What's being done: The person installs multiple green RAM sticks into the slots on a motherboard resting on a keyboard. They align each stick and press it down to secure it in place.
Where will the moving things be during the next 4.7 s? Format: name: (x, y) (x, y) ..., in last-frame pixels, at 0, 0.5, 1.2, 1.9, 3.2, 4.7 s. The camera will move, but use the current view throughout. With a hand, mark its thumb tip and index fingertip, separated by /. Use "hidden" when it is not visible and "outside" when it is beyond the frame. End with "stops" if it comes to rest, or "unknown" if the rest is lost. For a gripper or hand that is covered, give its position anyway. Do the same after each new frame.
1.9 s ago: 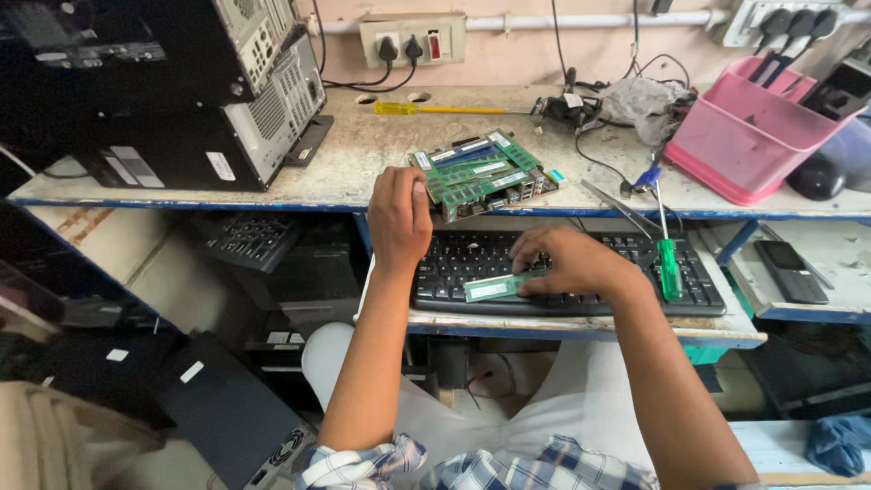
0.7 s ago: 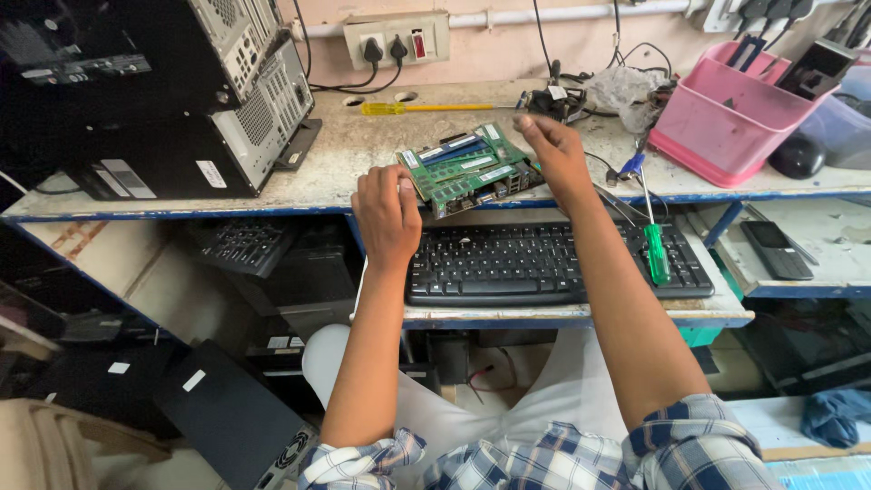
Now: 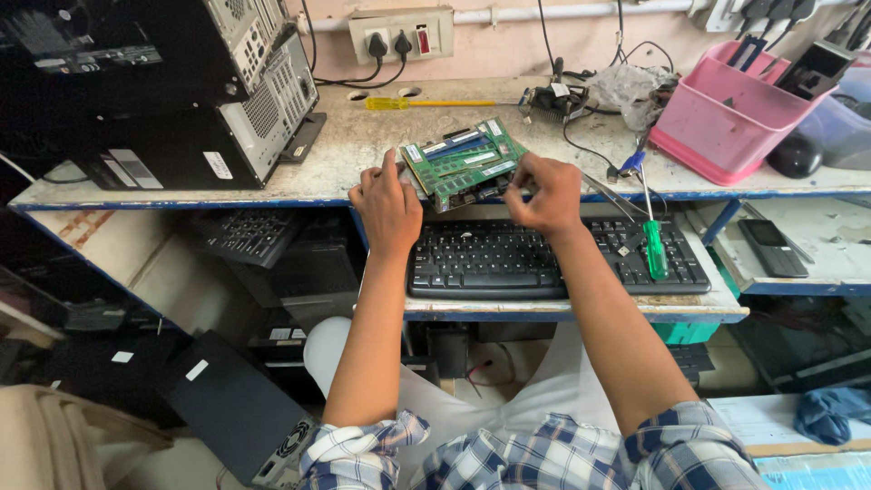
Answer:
motherboard: (463, 169) (466, 166) (473, 166) (467, 166) (468, 166) (488, 171)
green RAM stick: (422, 169) (422, 169) (422, 169) (478, 207) (506, 193) (553, 149)
left hand: (407, 184)/(393, 151) (403, 187)/(388, 150) (398, 185)/(400, 161) (435, 193)/(429, 196) (496, 222)/(475, 195) (453, 195)/(437, 159)
right hand: (514, 185)/(524, 183) (527, 178)/(539, 180) (506, 197)/(535, 190) (508, 185)/(523, 172) (492, 218)/(498, 182) (559, 164)/(554, 145)

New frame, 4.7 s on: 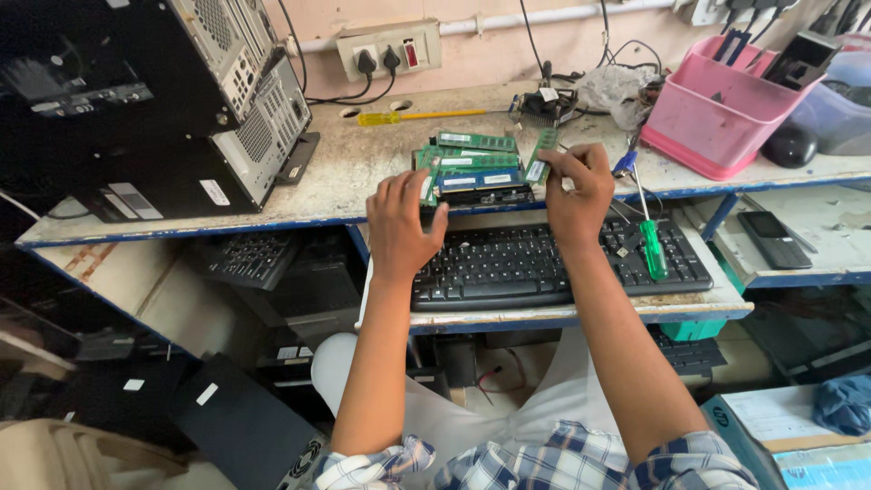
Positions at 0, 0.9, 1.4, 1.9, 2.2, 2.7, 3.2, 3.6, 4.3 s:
green RAM stick: (542, 157) (520, 167) (512, 162) (507, 153) stops
left hand: (445, 207)/(427, 171) (429, 210)/(412, 181) (429, 205)/(410, 181) (424, 200)/(410, 179) (417, 196)/(409, 182) stops
right hand: (550, 170)/(543, 151) (529, 185)/(519, 157) (530, 166)/(515, 145) (532, 170)/(532, 150) (622, 129)/(629, 115) (791, 87)/(817, 38) (794, 78)/(791, 59) (851, 32)/(839, 10) (832, 64)/(834, 43)

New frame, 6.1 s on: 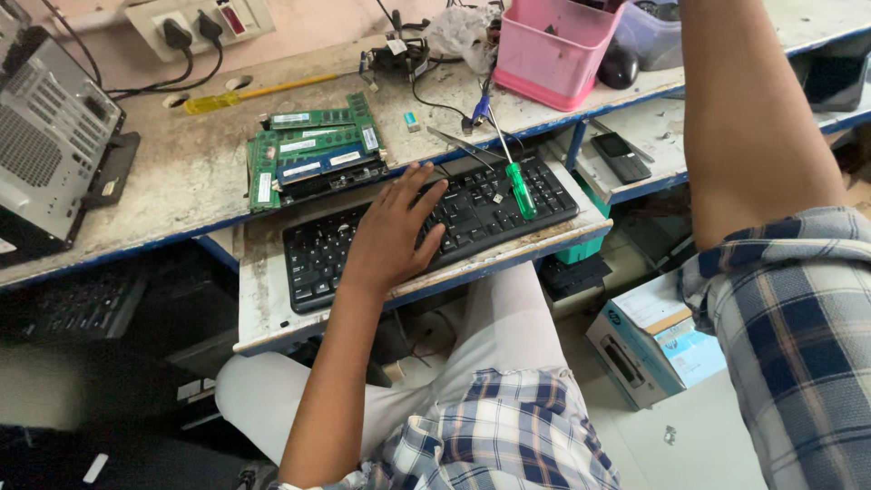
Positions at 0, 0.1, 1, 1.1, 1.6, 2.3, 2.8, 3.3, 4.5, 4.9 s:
bunch of RAM sticks: hidden hidden hidden hidden (312, 138) (260, 203) (262, 193) (215, 184) (188, 195) (190, 196)
green RAM stick: hidden hidden hidden hidden hidden hidden hidden (283, 123) (291, 180) (291, 179)
green RAM stick: hidden hidden hidden hidden hidden hidden hidden (224, 165) (185, 174) (187, 175)
blue RAM stick: hidden hidden hidden hidden hidden hidden hidden (183, 177) (154, 196) (157, 196)
left hand: (441, 229)/(442, 183) (438, 227)/(437, 187) (422, 220)/(417, 191) (404, 213)/(395, 189) (315, 183)/(242, 132) (274, 189)/(264, 158) (277, 185)/(271, 168) (237, 181)/(237, 163) (191, 187)/(203, 165) (192, 188)/(204, 168)

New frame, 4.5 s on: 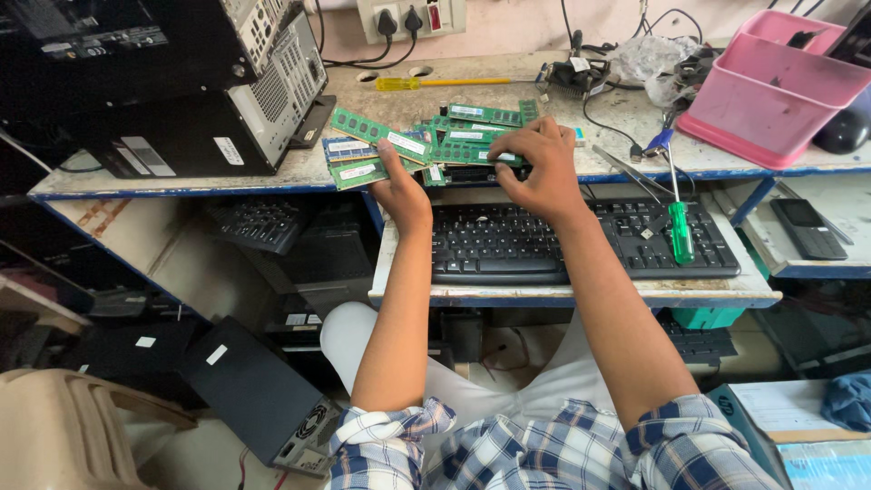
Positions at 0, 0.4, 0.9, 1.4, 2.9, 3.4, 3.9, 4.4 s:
bunch of RAM sticks: (377, 152) (378, 153) (390, 152) (411, 150) (380, 159) (379, 159) (408, 149) (423, 156)
green RAM stick: (380, 135) (380, 136) (399, 133) (430, 130) (481, 132) (486, 139) stops
blue RAM stick: (354, 147) (355, 148) (370, 143) (400, 137) (377, 143) (376, 143) (412, 131) (445, 138)
left hand: (384, 145)/(393, 131) (383, 146)/(392, 133) (406, 147)/(406, 130) (432, 148)/(431, 137) (386, 144)/(390, 136) (385, 146)/(389, 134) (428, 143)/(422, 135) (456, 151)/(446, 143)
right hand: (500, 172)/(496, 160) (508, 162)/(506, 157) (484, 169)/(496, 143) (473, 172)/(473, 155) (521, 137)/(525, 125) (531, 142)/(528, 130) (485, 163)/(494, 127) (479, 168)/(479, 142)

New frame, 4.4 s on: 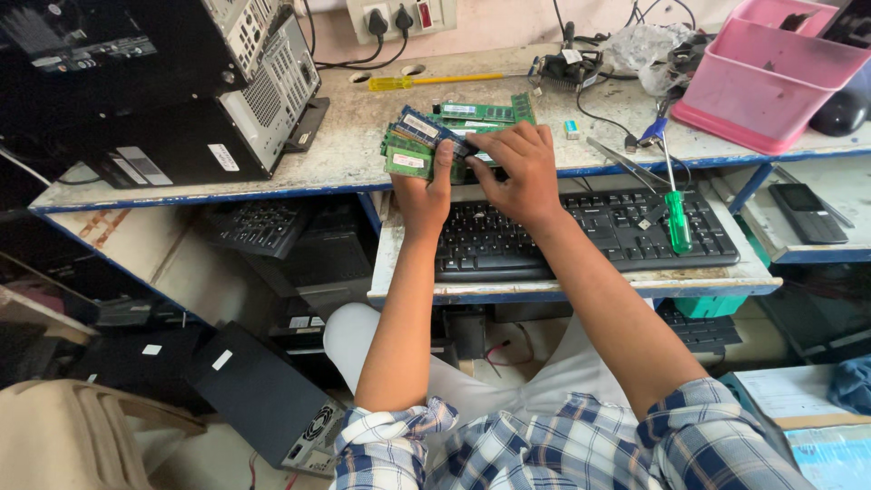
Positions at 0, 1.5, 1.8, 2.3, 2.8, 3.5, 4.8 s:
bunch of RAM sticks: (415, 152) (386, 156) (386, 158) (386, 155) (393, 151) (400, 149) (385, 145)
blue RAM stick: (437, 133) (491, 63) (479, 94) (473, 126) stops
green RAM stick: hidden hidden hidden hidden hidden (404, 155) (462, 115)
left hand: (448, 147)/(438, 139) (402, 134)/(418, 140) (401, 137)/(417, 143) (401, 133)/(417, 141) (422, 134)/(424, 138) (446, 140)/(437, 145) (387, 133)/(410, 144)
right hand: (471, 163)/(471, 137) (528, 105)/(529, 81) (522, 121)/(522, 105) (516, 123)/(517, 109) (463, 177)/(471, 137) (454, 183)/(451, 155) (488, 147)/(495, 133)

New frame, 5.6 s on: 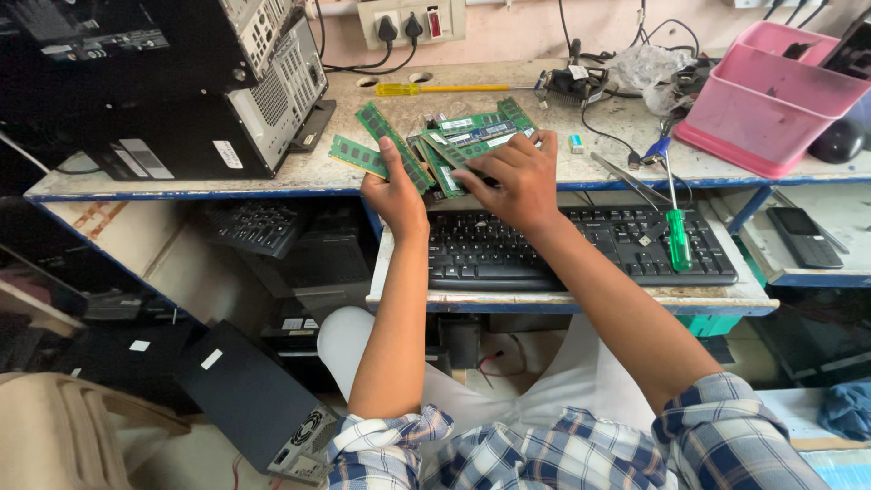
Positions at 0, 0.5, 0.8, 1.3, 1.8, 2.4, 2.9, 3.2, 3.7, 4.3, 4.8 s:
bunch of RAM sticks: (384, 154) (389, 151) (406, 152) hidden hidden hidden hidden hidden hidden hidden hidden
green RAM stick: (395, 147) (400, 146) (419, 145) (544, 92) (528, 119) stops
green RAM stick: (374, 162) (378, 158) (392, 157) (384, 162) (385, 162) (394, 162) (449, 177) (546, 80) (546, 79) (455, 153) (447, 156)
left hand: (384, 141)/(411, 164) (389, 142)/(414, 167) (415, 145)/(424, 177) (383, 146)/(419, 165) (385, 145)/(422, 165) (395, 149)/(425, 153) (449, 178)/(462, 134) (433, 152)/(426, 133) (401, 140)/(401, 146) (419, 155)/(420, 154) (419, 156)/(421, 156)
right hand: (456, 176)/(473, 168) (445, 173)/(455, 162) (443, 202)/(453, 186) (556, 116)/(559, 122) (559, 123)/(563, 135) (519, 130)/(537, 129) (472, 182)/(474, 165) (545, 114)/(556, 94) (531, 127)/(535, 96) (476, 161)/(474, 150) (468, 167)/(463, 154)

